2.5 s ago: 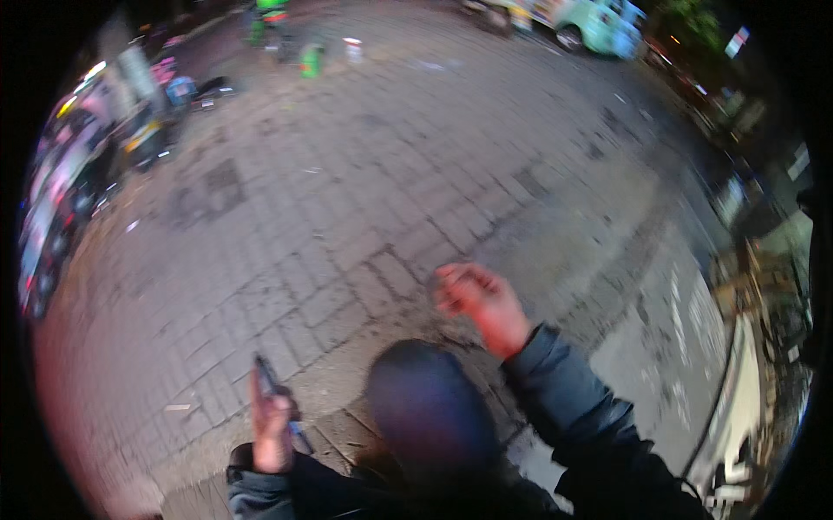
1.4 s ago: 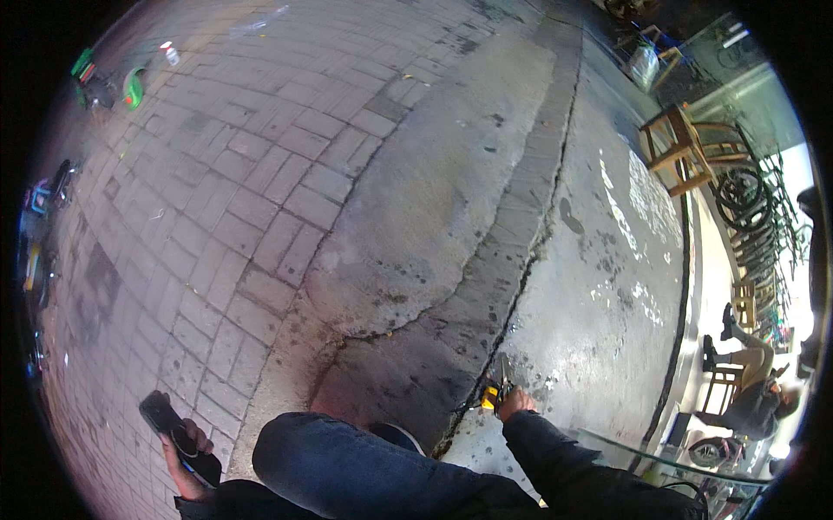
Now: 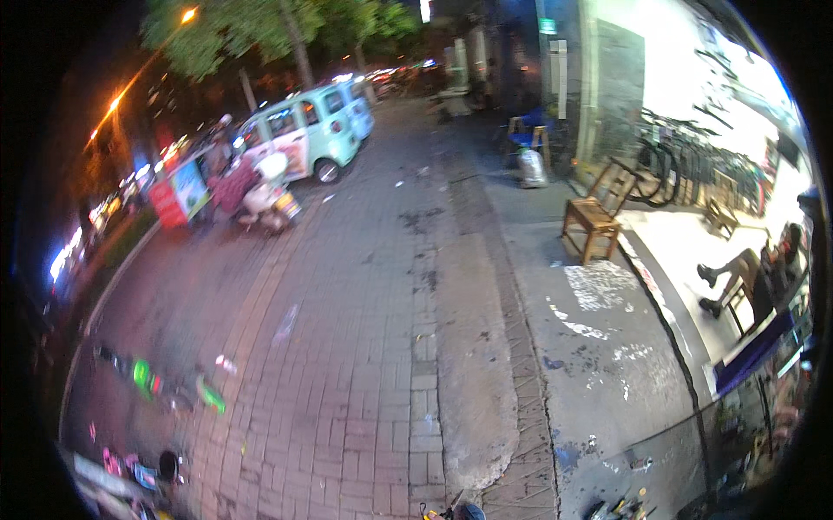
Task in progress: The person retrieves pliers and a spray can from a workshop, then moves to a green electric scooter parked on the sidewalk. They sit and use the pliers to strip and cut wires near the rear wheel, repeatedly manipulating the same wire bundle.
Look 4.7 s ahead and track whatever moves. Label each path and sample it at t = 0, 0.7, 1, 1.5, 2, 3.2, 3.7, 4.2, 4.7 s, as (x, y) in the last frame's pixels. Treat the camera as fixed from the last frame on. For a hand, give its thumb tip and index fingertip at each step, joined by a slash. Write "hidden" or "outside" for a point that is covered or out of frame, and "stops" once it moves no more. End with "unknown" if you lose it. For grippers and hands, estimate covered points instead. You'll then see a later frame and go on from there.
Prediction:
small yellow tool: (428, 513) outside outside outside hidden hidden (791, 395) stops
black-handled scissors: (450, 510) outside outside outside hidden hidden hidden hidden hidden
left hand: (381, 515)/(360, 499) outside/(469, 503) outside/(522, 514) outside/(601, 515) unknown
right hand: (429, 494)/(424, 506) outside outside outside unknown

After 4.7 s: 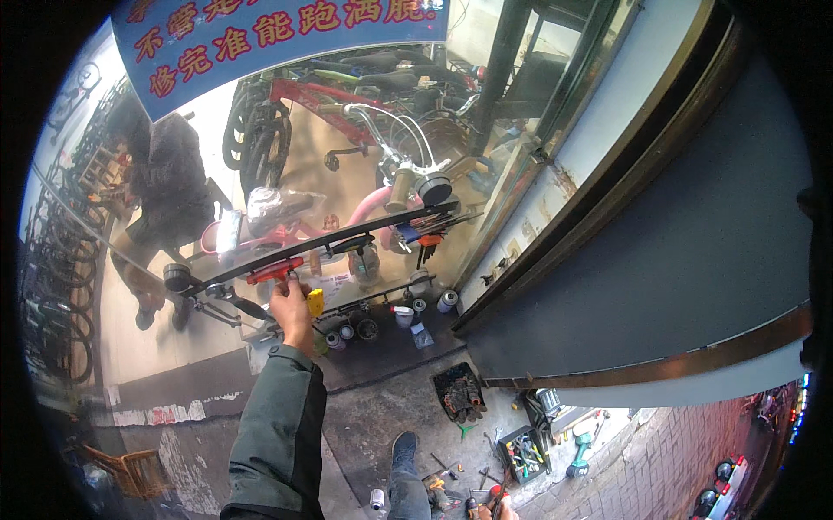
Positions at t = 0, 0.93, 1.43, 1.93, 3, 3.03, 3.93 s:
black-handled scissors: (498, 504) outside outside outside outside outside outside
red spray can with straw: (496, 493) (496, 493) (496, 493) (496, 493) (496, 493) (496, 493) outside
left hand: (292, 276)/(297, 283) outside outside outside outside outside outside
right hand: (483, 510)/(490, 508) outside outside outside (513, 508)/(520, 492) (510, 504)/(517, 489) outside

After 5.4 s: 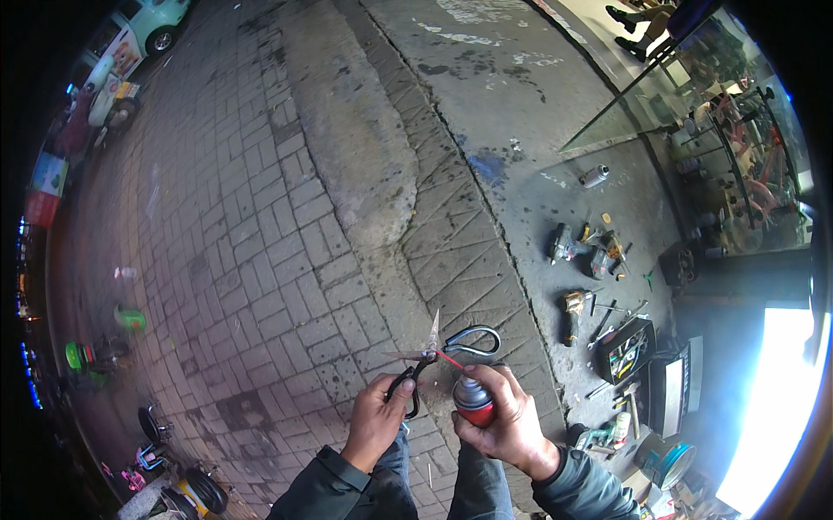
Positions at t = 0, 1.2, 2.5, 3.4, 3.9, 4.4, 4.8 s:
black-handled scissors: (431, 356) (419, 369) (405, 373) (538, 373) (493, 485) outside (451, 497)
red spray can with straw: (474, 402) (459, 435) (610, 332) (635, 295) stops
left hand: (412, 381)/(416, 386) (422, 419)/(405, 387) (408, 395)/(405, 395) (529, 386)/(530, 398) (474, 508)/(486, 507) outside (423, 516)/(423, 501)
right hand: (459, 415)/(469, 370) (444, 447)/(462, 408) (607, 330)/(626, 330) (582, 353)/(559, 365) (517, 492)/(510, 504) outside outside

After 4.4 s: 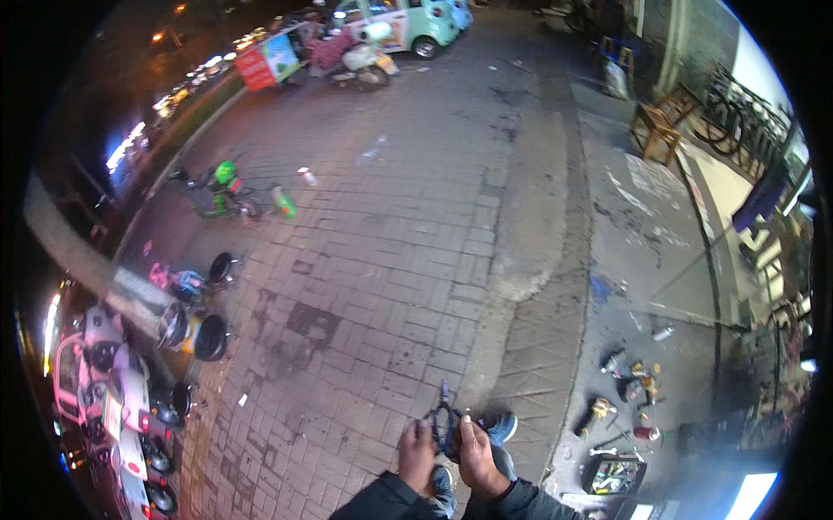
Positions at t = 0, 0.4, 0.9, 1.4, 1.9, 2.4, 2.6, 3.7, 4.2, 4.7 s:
black-handled scissors: (445, 408) (486, 376) (519, 437) outside outside outside outside (598, 506) (466, 449) (345, 356)
small black tape roll: hidden hidden hidden hidden hidden hidden (631, 472) (405, 354) (279, 420) (211, 402)
left hand: (426, 419)/(433, 435) (466, 371)/(464, 376) (428, 406)/(430, 396) (453, 423)/(455, 418) (571, 461)/(571, 458) (626, 478)/(629, 472) (629, 477)/(631, 471) (406, 362)/(404, 358) (288, 422)/(283, 418) (213, 400)/(212, 400)
right hand: (467, 419)/(451, 433) (481, 392)/(467, 396) (511, 434)/(506, 443) outside outside outside outside outside/(569, 494) (478, 438)/(460, 449) (337, 364)/(334, 365)

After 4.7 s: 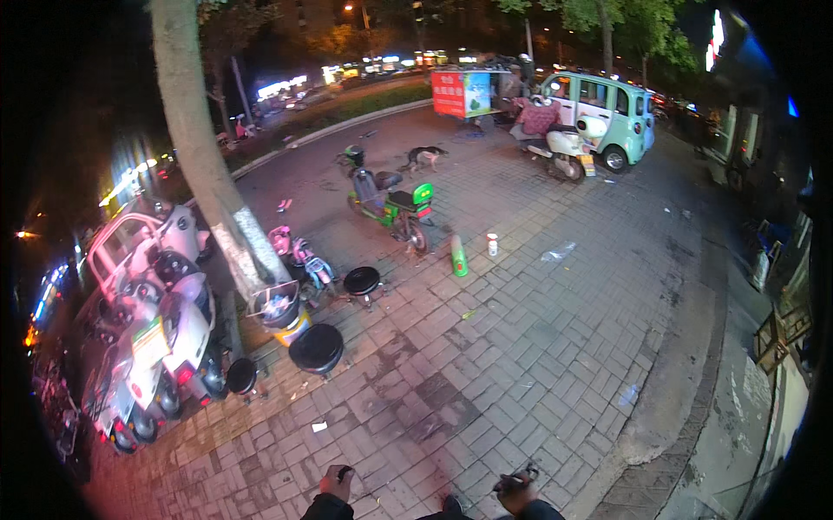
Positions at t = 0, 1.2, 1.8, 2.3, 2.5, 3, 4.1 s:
black-handled scissors: (518, 480) (387, 282) (393, 261) (389, 257) (380, 252) (374, 241) (338, 234)
small black tape roll: (345, 473) (316, 310) (344, 283) (361, 282) (378, 304) hidden hidden
round black stool with ringed seat: (362, 281) (362, 281) (362, 281) (367, 295) (380, 318) (421, 303) hidden
left hand: (352, 474)/(347, 471) (318, 309)/(315, 308) (343, 281)/(343, 285) (360, 281)/(358, 284) (375, 304)/(374, 306) (385, 313)/(385, 317) (308, 245)/(308, 247)
right hand: (505, 484)/(501, 483) (381, 287)/(379, 294) (386, 264)/(388, 265) (386, 257)/(389, 258) (379, 252)/(382, 252) (372, 244)/(374, 244) (335, 237)/(335, 240)

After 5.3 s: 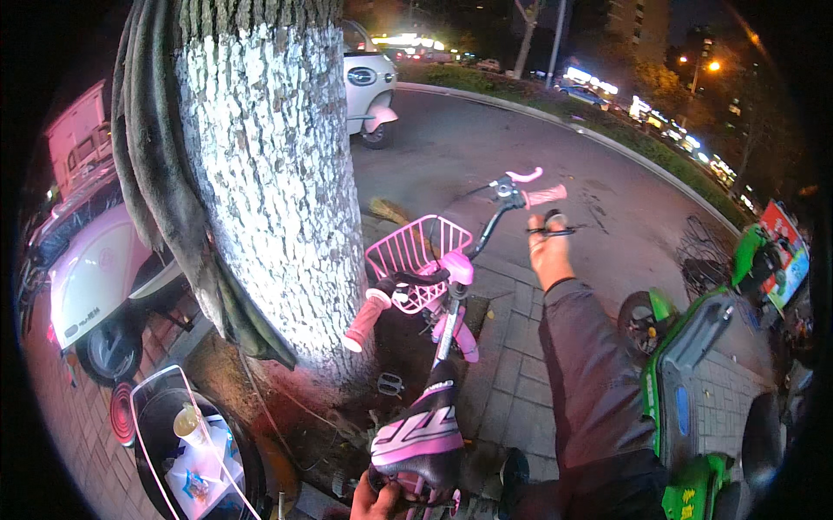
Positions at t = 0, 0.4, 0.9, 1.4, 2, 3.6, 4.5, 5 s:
black-handled scissors: (553, 230) (587, 221) (628, 257) (632, 293) (595, 400) outside (671, 507) outside
pink children's bicycle: (440, 364) (447, 349) (489, 302) (489, 268) (481, 268) (488, 270) stops
grey rag: hidden hidden hidden hidden hidden (470, 374) (641, 470) outside
left hand: (390, 486)/(392, 466) (412, 477)/(411, 463) (474, 289)/(472, 296) (434, 243)/(437, 250) (439, 237)/(439, 242) (466, 287)/(469, 286) (644, 445)/(650, 451) (665, 508)/(673, 516)
right hand: (552, 218)/(550, 217) (579, 208)/(577, 207) (609, 251)/(613, 243) (618, 301)/(612, 295) (581, 413)/(577, 413) outside outside outside

